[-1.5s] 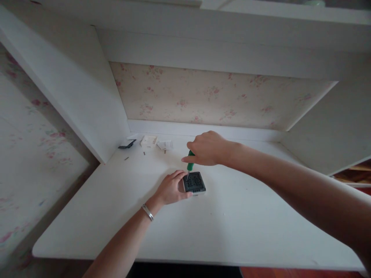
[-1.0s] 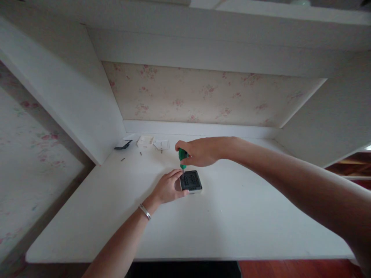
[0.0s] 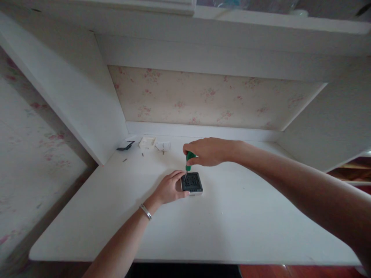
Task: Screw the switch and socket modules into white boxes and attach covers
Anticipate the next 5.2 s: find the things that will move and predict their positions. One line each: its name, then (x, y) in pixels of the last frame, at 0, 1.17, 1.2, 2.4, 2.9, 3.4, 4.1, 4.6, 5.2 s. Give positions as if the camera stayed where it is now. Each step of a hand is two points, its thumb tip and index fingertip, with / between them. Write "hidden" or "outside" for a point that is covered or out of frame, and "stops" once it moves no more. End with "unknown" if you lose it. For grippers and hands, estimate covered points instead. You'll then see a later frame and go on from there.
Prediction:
green-handled screwdriver: (188, 167) (186, 165) (187, 165) (188, 165) (194, 164) (194, 165) (196, 168) (204, 153) (230, 164)
black socket module in white box: (192, 183) (191, 183) (192, 183) (196, 188) (199, 187) (199, 184) stops
left hand: (188, 193)/(187, 173) (188, 194)/(187, 174) (188, 194)/(187, 174) (194, 202)/(195, 174) (201, 201)/(197, 173) (202, 198)/(194, 173) (203, 197)/(193, 173) (190, 188)/(186, 171) (165, 154)/(162, 156)
right hand: (188, 164)/(188, 154) (177, 156)/(190, 151) (178, 155)/(191, 150) (187, 161)/(183, 157) (194, 159)/(194, 155) (190, 160)/(197, 150) (190, 153)/(201, 155) (213, 140)/(217, 147) (244, 171)/(239, 177)

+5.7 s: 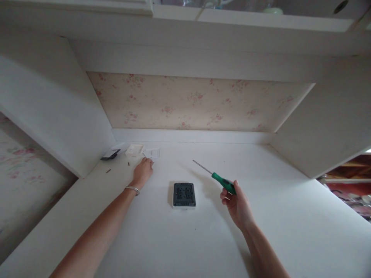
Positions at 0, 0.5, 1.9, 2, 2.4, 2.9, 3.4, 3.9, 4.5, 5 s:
green-handled screwdriver: (216, 176) (199, 190) (198, 194) (198, 194) (196, 197) (196, 196) (195, 196) (194, 195) (200, 191) (198, 192)
small metal screw: (152, 162) (168, 183) (169, 187) (169, 188) (168, 189) (168, 187) (168, 187) (168, 185) stops
left hand: (152, 163)/(153, 165) (165, 183)/(167, 185) (166, 186)/(169, 189) (166, 186)/(169, 189) (166, 188)/(168, 191) (164, 185)/(167, 188) (165, 187)/(169, 188) (165, 187)/(169, 184) (169, 190)/(170, 183) (172, 187)/(173, 184)
right hand: (233, 183)/(226, 186) (216, 190)/(211, 191) (214, 193)/(209, 194) (213, 193)/(209, 194) (209, 200)/(207, 196) (208, 201)/(206, 195) (206, 203)/(205, 196) (205, 204)/(204, 197) (213, 199)/(212, 191) (212, 199)/(211, 191)

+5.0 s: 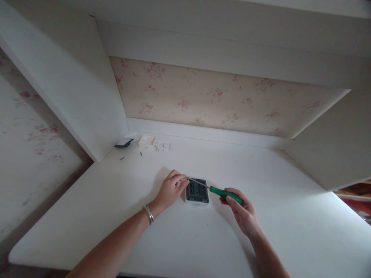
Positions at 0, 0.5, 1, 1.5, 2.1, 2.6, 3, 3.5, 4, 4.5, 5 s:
green-handled screwdriver: (213, 189) (219, 186) (230, 181) (230, 181) (228, 183) (229, 184) (243, 191) (233, 189) (230, 189) (228, 187) (217, 179)
small metal screw: (185, 178) (191, 181) hidden hidden hidden hidden (208, 188) stops
left hand: (188, 181)/(188, 178) (191, 182)/(192, 183) (205, 187)/(206, 185) (205, 186)/(207, 186) (207, 186)/(207, 191) (206, 187)/(208, 189) (197, 203)/(196, 176) (195, 206)/(194, 178) stops
right hand: (228, 198)/(226, 190) (236, 195)/(233, 188) (246, 190)/(242, 185) (246, 190)/(242, 185) (244, 191)/(240, 186) (246, 191)/(242, 187) (262, 184)/(263, 187) (246, 181)/(249, 185) (243, 181)/(246, 185) (238, 178)/(242, 183) (219, 170)/(224, 171)

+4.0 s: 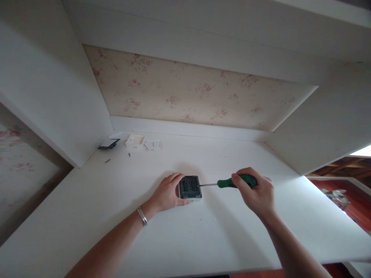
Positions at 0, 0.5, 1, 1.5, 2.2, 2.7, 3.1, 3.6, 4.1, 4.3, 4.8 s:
green-handled screwdriver: (222, 184) (220, 182) (209, 175) (205, 169) (202, 171) (203, 169) (206, 170) (204, 170) stops
right hand: (233, 174)/(236, 178) (229, 173)/(232, 177) (211, 166)/(216, 167) (205, 163)/(211, 159) (203, 166)/(204, 156) (203, 165)/(204, 153) (207, 167)/(208, 156) (202, 166)/(200, 155) (202, 167)/(206, 160) (201, 172)/(198, 158) (200, 164)/(207, 155)

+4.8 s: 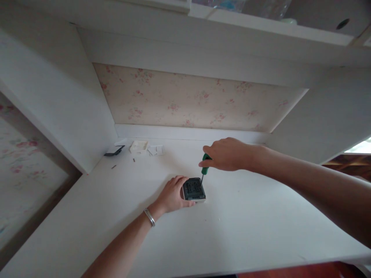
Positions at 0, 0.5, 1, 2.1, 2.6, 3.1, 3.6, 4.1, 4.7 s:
right hand: (202, 165)/(208, 157) (205, 170)/(203, 159) (204, 171)/(203, 157) (205, 167)/(205, 159) (209, 171)/(200, 160) (207, 171)/(202, 160) (205, 167)/(207, 159) (204, 167)/(203, 159) (206, 169)/(203, 161)

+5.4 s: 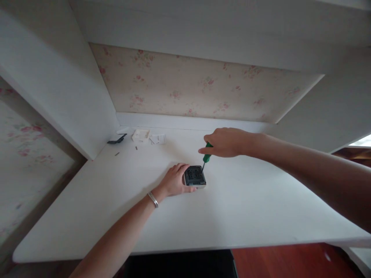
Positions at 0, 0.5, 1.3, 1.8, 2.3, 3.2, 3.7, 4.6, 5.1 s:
right hand: (204, 153)/(209, 147) (201, 150)/(210, 143) (208, 151)/(211, 144) (207, 155)/(205, 143) (211, 158)/(206, 145) (213, 153)/(216, 148) (213, 153)/(216, 149) (212, 154)/(215, 150) (209, 158)/(210, 152)

